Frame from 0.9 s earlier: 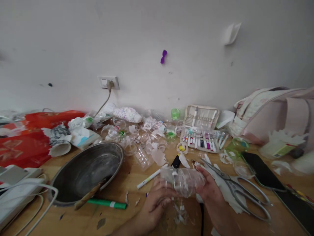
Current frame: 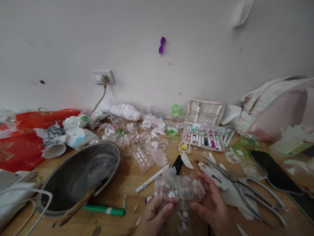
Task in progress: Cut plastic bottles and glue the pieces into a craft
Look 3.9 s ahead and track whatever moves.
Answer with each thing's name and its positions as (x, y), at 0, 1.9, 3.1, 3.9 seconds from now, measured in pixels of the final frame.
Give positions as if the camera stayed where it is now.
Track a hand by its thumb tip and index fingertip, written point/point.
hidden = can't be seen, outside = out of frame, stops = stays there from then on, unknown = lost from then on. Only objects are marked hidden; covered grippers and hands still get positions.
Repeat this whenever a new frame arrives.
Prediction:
clear plastic bottle craft: (180, 189) (179, 200) (182, 202) (182, 201)
left hand: (172, 206)/(176, 204) (171, 206)/(174, 202) (179, 222)/(181, 210) (179, 217)/(180, 211)
right hand: (196, 200)/(199, 175) (189, 217)/(191, 189) (191, 211)/(193, 188) (192, 208)/(193, 188)

